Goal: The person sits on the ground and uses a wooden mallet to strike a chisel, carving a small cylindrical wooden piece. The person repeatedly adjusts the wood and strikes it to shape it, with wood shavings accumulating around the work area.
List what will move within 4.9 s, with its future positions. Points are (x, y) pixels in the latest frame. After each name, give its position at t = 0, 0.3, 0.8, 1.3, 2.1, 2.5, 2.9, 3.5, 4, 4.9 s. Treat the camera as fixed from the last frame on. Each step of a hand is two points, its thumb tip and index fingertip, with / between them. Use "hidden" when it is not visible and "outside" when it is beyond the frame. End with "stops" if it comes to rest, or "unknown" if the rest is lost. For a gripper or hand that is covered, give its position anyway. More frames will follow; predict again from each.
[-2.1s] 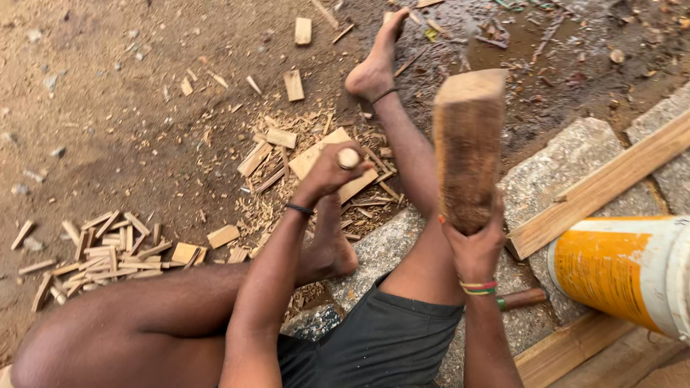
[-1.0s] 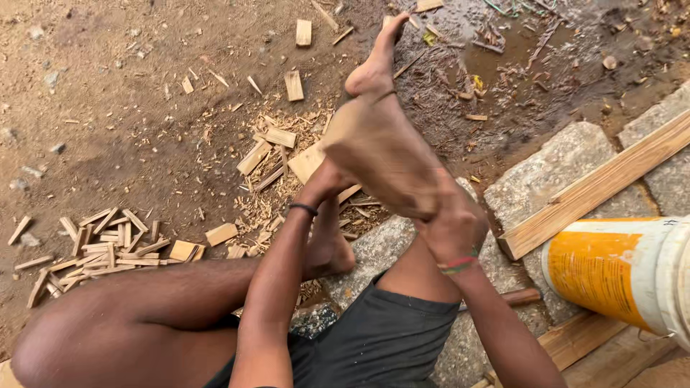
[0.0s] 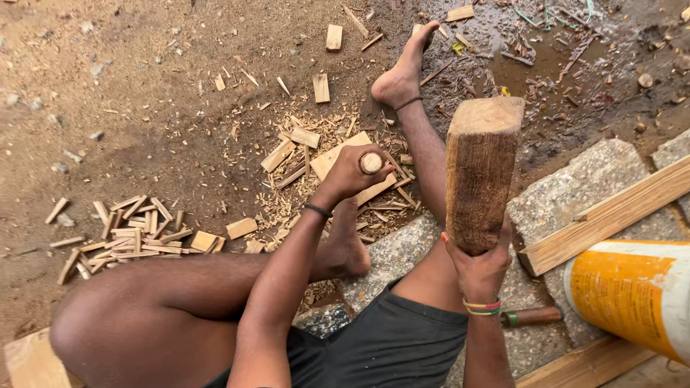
wooden mallet: (481, 175) (489, 177) (502, 176) (470, 166) (494, 191) (478, 192) (483, 192) (478, 190) (490, 184) (516, 269)
wooden-handled chisel: (371, 164) (383, 181) (369, 173) (376, 168) (358, 164) (364, 170) (364, 168) (364, 165) (358, 161) (324, 154)
left hand: (392, 172)/(385, 165) (396, 199)/(396, 183) (391, 182)/(378, 178) (389, 183)/(380, 172) (381, 171)/(368, 169) (386, 176)/(375, 172) (386, 176)/(374, 171) (385, 171)/(374, 167) (380, 165)/(371, 162) (349, 151)/(337, 151)
right hand: (443, 235)/(505, 205) (436, 235)/(495, 207) (439, 232)/(473, 219) (448, 219)/(503, 185) (455, 244)/(504, 224) (446, 248)/(507, 220) (446, 247)/(505, 221) (443, 247)/(504, 220) (447, 242)/(507, 218) (486, 316)/(511, 309)

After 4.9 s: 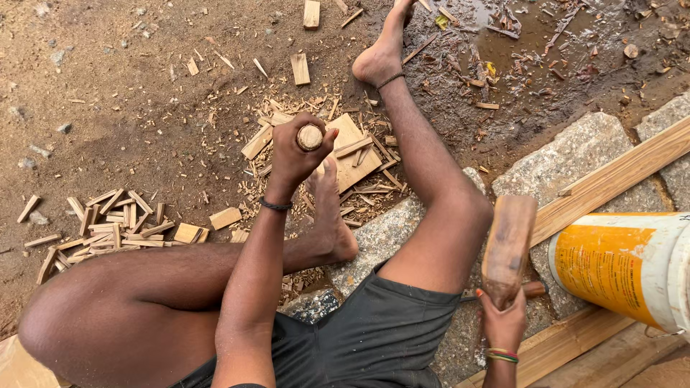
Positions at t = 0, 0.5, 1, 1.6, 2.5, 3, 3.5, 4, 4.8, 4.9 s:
wooden mallet: (508, 248) (493, 255) (493, 255) (493, 255) (493, 255) (493, 255) (493, 255) (492, 258) (488, 259) (489, 252)
wooden-handled chisel: (309, 137) (287, 141) (255, 151) (276, 159) (266, 163) (262, 156) (327, 138) (348, 144) (344, 137) (352, 145)
thin wood strip: (353, 148) (353, 148) (349, 156) (338, 160) (337, 161) (333, 161) hidden hidden hidden hidden
left hand: (335, 133)/(323, 133) (311, 136)/(299, 137) (276, 139)/(261, 139) (295, 150)/(281, 149) (285, 154)/(272, 155) (283, 149)/(268, 151) (357, 136)/(344, 136) (373, 149)/(361, 144) (367, 149)/(357, 142) (370, 156)/(363, 148)
right hand: (480, 294)/(504, 286) (512, 233)/(534, 222) (356, 157)/(352, 149) (335, 166)/(333, 155) (339, 169)/(331, 158) (333, 166)/(328, 156) (531, 259)/(535, 257) (476, 291)/(506, 293) (473, 287)/(510, 276) (477, 281)/(513, 274)

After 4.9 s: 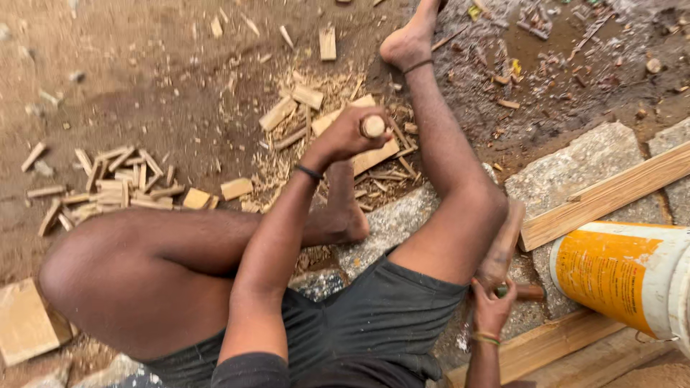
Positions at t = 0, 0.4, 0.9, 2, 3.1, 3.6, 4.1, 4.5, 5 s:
wooden mallet: (501, 246) (639, 276) (397, 154) (529, 152) (604, 147) (439, 135) (383, 129) (390, 136) (411, 119)
wooden-handled chisel: (372, 126) (367, 130) hidden (352, 124) (370, 145) (362, 134) (363, 137) stops
left hand: (389, 140)/(382, 130) (387, 141)/(376, 134) (378, 134)/(374, 125) (379, 140)/(368, 135) (388, 165)/(379, 152) (376, 150)/(371, 138) (367, 153)/(365, 131) (371, 159)/(368, 132) (376, 152)/(371, 139)
right hand: (474, 279)/(510, 276) (586, 274)/(607, 266) (454, 176)/(460, 141) (469, 210)/(548, 181) (487, 200)/(576, 205) (445, 185)/(497, 164) (424, 176)/(467, 138) (428, 182)/(464, 139) (440, 173)/(492, 142)

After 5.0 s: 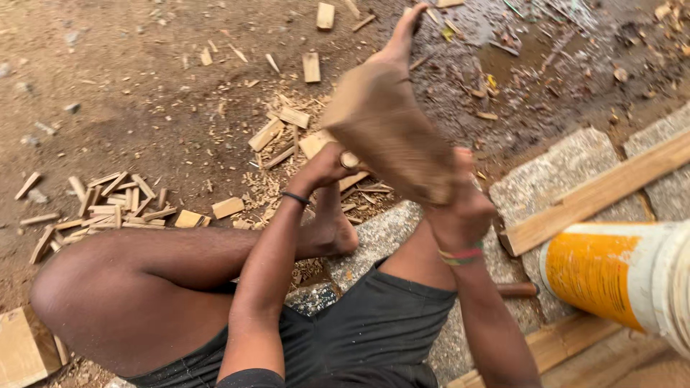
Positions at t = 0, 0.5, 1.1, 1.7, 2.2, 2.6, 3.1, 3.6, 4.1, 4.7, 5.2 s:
wooden mallet: (388, 135) (396, 147) (525, 294) (488, 289) stops
wooden-handled chisel: (349, 160) (344, 160) (349, 137) (360, 130) (195, 96) (211, 116) (217, 148) (211, 144) (211, 144) (216, 147) (221, 147)
thin wood strip: hidden hidden hidden (372, 181) (359, 171) (346, 179) (346, 179) (352, 177) (344, 180) hidden hidden
left hand: (361, 169)/(355, 158) (360, 173)/(352, 166) (375, 145)/(364, 142) (371, 137)/(366, 120) (199, 95)/(191, 93) (209, 129)/(208, 112) (213, 156)/(212, 145) (211, 153)/(205, 142) (212, 160)/(205, 145) (218, 162)/(217, 139) (221, 161)/(216, 144)
right hand: (420, 184)/(464, 151) (414, 198)/(453, 159) (484, 327)/(527, 323) (510, 315)/(529, 310) (367, 177)/(365, 155) (365, 159)/(373, 147) (354, 145)/(358, 143) (346, 169)/(353, 165) (340, 186)/(347, 181) (194, 259)/(189, 246) (303, 132)/(308, 123)

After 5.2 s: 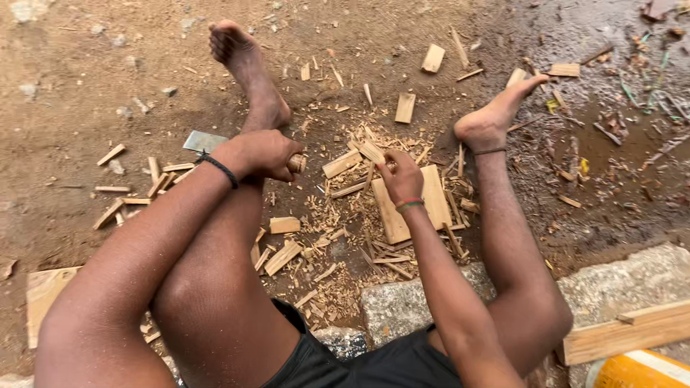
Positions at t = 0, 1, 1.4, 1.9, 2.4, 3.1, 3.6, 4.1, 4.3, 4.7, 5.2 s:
wooden-handled chisel: (294, 164) (283, 161) (290, 161) (293, 160) (288, 157) (306, 251) (297, 220) (318, 210) (311, 208) (292, 203) (282, 191)
small rectangular wood block: (372, 153) (365, 169) (358, 177) (376, 182) (404, 207) (420, 219) (418, 219) (430, 215) (422, 214) (408, 207) (400, 212)
left hand: (290, 179)/(290, 159) (279, 178)/(281, 153) (287, 179)/(285, 155) (288, 175)/(289, 153) (286, 177)/(285, 155) (305, 275)/(310, 246) (293, 239)/(294, 217) (314, 226)/(309, 207) (309, 227)/(304, 207) (292, 221)/(290, 201) (286, 212)/(279, 192)
right hand: (379, 166)/(387, 158) (396, 156)/(389, 154) (374, 168)/(385, 157) (360, 191)/(372, 166) (395, 217)/(400, 192) (426, 209)/(435, 204) (421, 215)/(420, 204) (414, 213)/(429, 193) (404, 209)/(417, 198) (391, 204)/(405, 204) (387, 204)/(395, 203)

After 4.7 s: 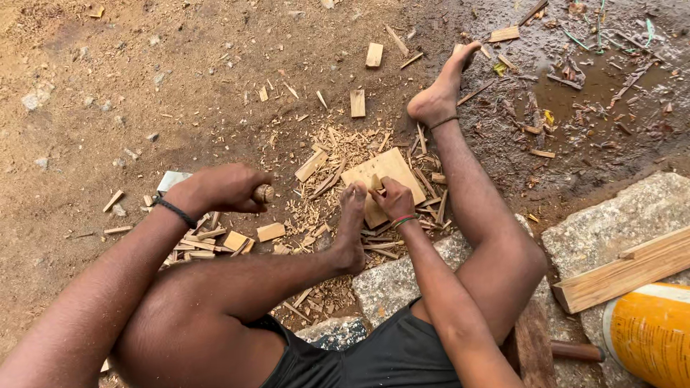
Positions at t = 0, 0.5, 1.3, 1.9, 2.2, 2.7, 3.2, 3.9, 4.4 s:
wooden mallet: (533, 343) (533, 343) (533, 343) (531, 349) (526, 358) (532, 353) (530, 352) (685, 308) (390, 155)
wooden-handled chisel: (263, 194) (254, 186) (305, 155) (409, 164) (393, 162) (400, 174) (375, 160) (378, 162) (374, 168)
left hand: (265, 210)/(262, 193) (259, 203)/(253, 188) (314, 171)/(310, 150) (433, 170)/(422, 162) (415, 168)/(406, 162) (419, 187)/(411, 175) (395, 174)/(387, 164) (400, 176)/(385, 171) (397, 176)/(396, 156)
right hand: (370, 190)/(383, 187) (370, 192)/(377, 190) (514, 249)/(528, 238) (529, 370)/(563, 385) (504, 378)/(555, 385) outside outside (659, 268)/(687, 279) (426, 222)/(456, 177)

